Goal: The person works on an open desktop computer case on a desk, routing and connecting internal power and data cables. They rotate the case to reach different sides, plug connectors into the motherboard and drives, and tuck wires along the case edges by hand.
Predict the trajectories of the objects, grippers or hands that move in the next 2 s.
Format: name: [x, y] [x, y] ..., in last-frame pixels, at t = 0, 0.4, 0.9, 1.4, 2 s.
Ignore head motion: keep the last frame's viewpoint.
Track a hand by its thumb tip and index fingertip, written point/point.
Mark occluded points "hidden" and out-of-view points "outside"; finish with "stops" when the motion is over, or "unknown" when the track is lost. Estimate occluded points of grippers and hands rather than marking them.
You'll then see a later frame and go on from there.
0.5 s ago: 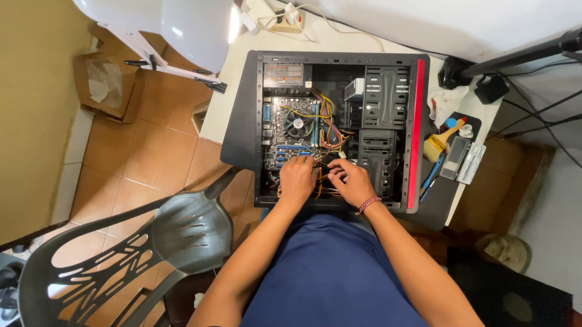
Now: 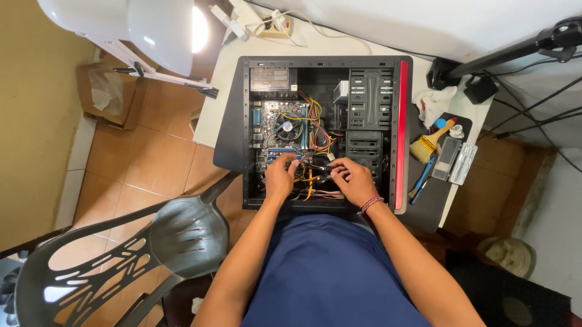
thin black internal cable: [316, 167] [319, 168] [332, 173] [341, 179] [347, 184]
left hand: [297, 162]/[294, 157] [300, 161]/[293, 155] [313, 158]/[310, 146] [328, 157]/[331, 152] [341, 158]/[337, 152]
right hand: [333, 174]/[333, 166] [337, 175]/[336, 168] [344, 181]/[344, 176] [351, 189]/[352, 183] [358, 191]/[358, 185]

